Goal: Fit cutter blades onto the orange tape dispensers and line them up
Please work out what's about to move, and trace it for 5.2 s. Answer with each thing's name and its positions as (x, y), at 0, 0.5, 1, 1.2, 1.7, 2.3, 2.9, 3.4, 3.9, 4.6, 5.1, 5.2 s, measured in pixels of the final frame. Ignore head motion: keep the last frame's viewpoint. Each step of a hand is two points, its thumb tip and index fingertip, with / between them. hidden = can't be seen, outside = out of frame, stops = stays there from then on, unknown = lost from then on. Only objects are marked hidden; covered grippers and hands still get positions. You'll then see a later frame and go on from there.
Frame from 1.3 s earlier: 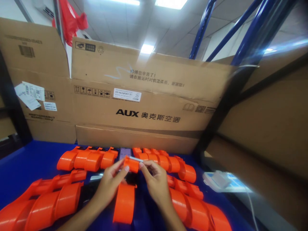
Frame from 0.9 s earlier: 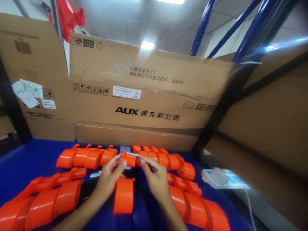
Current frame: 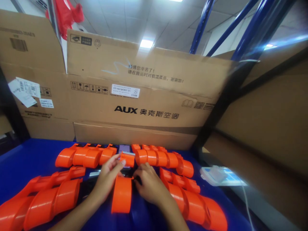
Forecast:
orange tape dispenser: (123, 187) (123, 189) (124, 188) (125, 191) (125, 194) (122, 196) (123, 195) (122, 195) (122, 194) (122, 191) stops
black plastic blade guard: hidden hidden (140, 158) (136, 159) (132, 160) (127, 161) (127, 161) (127, 161) (127, 160) (125, 158) stops
left hand: (125, 160)/(124, 154) (125, 161)/(125, 154) (126, 161)/(123, 154) (128, 164)/(126, 155) (128, 166)/(126, 156) (128, 167)/(125, 158) (128, 166)/(126, 158) (128, 165)/(125, 158) (128, 165)/(125, 157) (125, 162)/(124, 157) stops
right hand: (138, 179)/(134, 179) (137, 180)/(136, 180) (139, 162)/(138, 155) (139, 163)/(137, 154) (135, 165)/(133, 158) (148, 170)/(148, 169) (143, 174)/(145, 169) (146, 174)/(142, 173) (137, 178)/(133, 171) (139, 160)/(136, 161) (135, 165)/(132, 158) (135, 166)/(131, 157)

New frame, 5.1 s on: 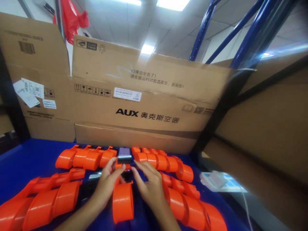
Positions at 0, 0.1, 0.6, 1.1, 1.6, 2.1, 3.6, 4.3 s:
orange tape dispenser: (123, 194) (123, 194) (125, 195) (122, 200) (123, 207) (111, 191) (114, 192) (121, 199)
blue plastic side piece: (134, 164) (134, 163) (133, 162) (135, 166) (130, 172) (111, 155) (110, 156) (121, 161)
left hand: (125, 164)/(124, 159) (125, 164)/(124, 159) (126, 163)/(124, 159) (130, 168)/(126, 154) (132, 172)/(134, 163) (111, 155)/(121, 149) (110, 156)/(120, 150) (123, 160)/(134, 156)
right hand: (135, 169)/(132, 161) (135, 169)/(132, 160) (137, 170)/(132, 158) (143, 163)/(141, 152) (135, 168)/(135, 162) (135, 166)/(134, 169) (138, 162)/(139, 168) (134, 166)/(132, 158)

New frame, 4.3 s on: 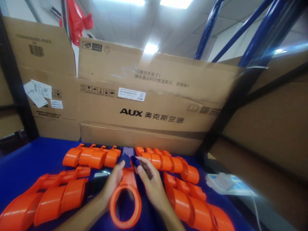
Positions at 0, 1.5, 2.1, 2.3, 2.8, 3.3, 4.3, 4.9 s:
orange tape dispenser: (126, 198) (139, 180) (139, 180) (139, 179) (138, 180) (135, 175) (125, 166) (153, 164)
blue plastic side piece: (126, 160) (129, 167) (130, 167) (129, 167) (129, 166) (140, 169) (135, 172) (172, 148)
small blue plastic roller: (135, 161) (139, 165) (140, 164) (139, 164) (140, 164) hidden hidden (164, 155)
left hand: (128, 159)/(138, 155) (129, 167)/(126, 152) (130, 168)/(127, 153) (130, 168)/(128, 153) (129, 167)/(126, 152) (126, 171)/(124, 150) (128, 165)/(124, 157) (139, 187)/(139, 166)
right hand: (139, 165)/(136, 157) (140, 169)/(140, 158) (141, 170)/(140, 159) (140, 169)/(141, 158) (140, 169)/(140, 158) (138, 175)/(140, 158) (133, 178)/(137, 160) (171, 157)/(155, 152)

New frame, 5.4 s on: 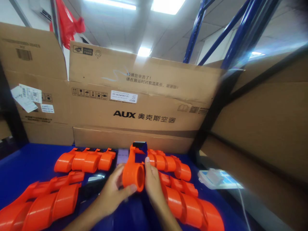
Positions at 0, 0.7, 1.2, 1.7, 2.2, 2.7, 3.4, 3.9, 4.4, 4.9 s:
orange tape dispenser: (134, 171) (128, 160) (123, 157) (124, 155) (125, 155) (139, 157) (142, 160) (142, 162) (138, 161) (138, 161)
orange tape dispenser: (137, 156) (137, 156) (139, 162) (140, 161) (168, 154) hidden hidden (195, 159) (188, 157) (157, 158)
black plastic blade guard: (139, 145) (138, 144) (134, 143) (135, 139) (133, 142) hidden hidden hidden hidden hidden
blue plastic side piece: (145, 150) (142, 151) (137, 148) (137, 144) (136, 146) hidden hidden hidden hidden hidden
small blue plastic roller: (140, 157) (134, 154) hidden hidden hidden hidden hidden hidden hidden hidden
left hand: (136, 185)/(136, 166) (127, 167)/(128, 165) (119, 160)/(122, 164) (120, 161)/(123, 158) (123, 159)/(123, 165) (140, 154)/(136, 164) (148, 164)/(146, 161) (143, 170)/(143, 169) (140, 166)/(140, 168) (132, 146)/(135, 145)
right hand: (146, 158)/(141, 173) (139, 167)/(140, 155) (136, 164)/(139, 155) (136, 164)/(136, 157) (149, 157)/(155, 155) (158, 157)/(166, 158) (156, 158)/(161, 159) (155, 158)/(161, 158) (156, 158)/(162, 158) (136, 167)/(144, 162)

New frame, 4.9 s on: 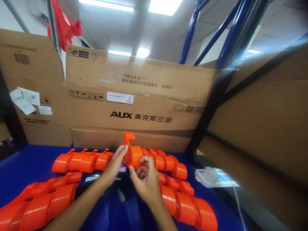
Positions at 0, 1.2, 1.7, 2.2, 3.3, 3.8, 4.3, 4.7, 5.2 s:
orange tape dispenser: (133, 154) (111, 164) (116, 170) (116, 180) (118, 191) (117, 190) (119, 189) (118, 190) (120, 193)
silver cutter blade: hidden hidden hidden (136, 159) (137, 157) (136, 157) (132, 156) (130, 157) (127, 158)
left hand: (127, 146)/(132, 145) (107, 153)/(113, 147) (113, 156)/(115, 157) (116, 159)/(117, 159) (120, 161)/(119, 168) (119, 160)/(120, 169) (121, 160)/(121, 167) (121, 159)/(121, 166) (124, 163)/(126, 167)
right hand: (131, 166)/(139, 161) (120, 191)/(123, 187) (127, 182)/(126, 183) (139, 159)/(139, 157) (139, 158)/(138, 156) (137, 159)/(135, 157) (142, 157)/(140, 154) (140, 159)/(137, 156) (134, 162)/(131, 159)

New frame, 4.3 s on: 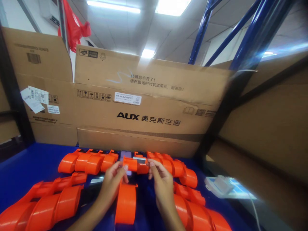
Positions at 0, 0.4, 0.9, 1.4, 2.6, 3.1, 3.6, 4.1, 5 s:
orange tape dispenser: (126, 196) (125, 197) (127, 200) (119, 187) (127, 200) (128, 202) (128, 202) (126, 201) (125, 199)
silver cutter blade: (140, 160) (138, 161) (134, 162) (124, 153) (133, 160) (133, 163) (132, 162) (132, 162) (130, 161)
left hand: (129, 164)/(128, 171) (129, 163)/(128, 170) (132, 167)/(133, 171) (120, 159)/(120, 169) (132, 168)/(133, 169) (135, 172)/(134, 170) (134, 171)/(132, 171) (133, 170)/(132, 170) (131, 167)/(130, 169)
right hand: (150, 162)/(147, 158) (148, 164)/(145, 161) (142, 167)/(139, 163) (133, 190)/(128, 188) (140, 171)/(137, 162) (141, 170)/(138, 161) (143, 186)/(143, 183) (143, 183)/(145, 180) (144, 166)/(144, 166)

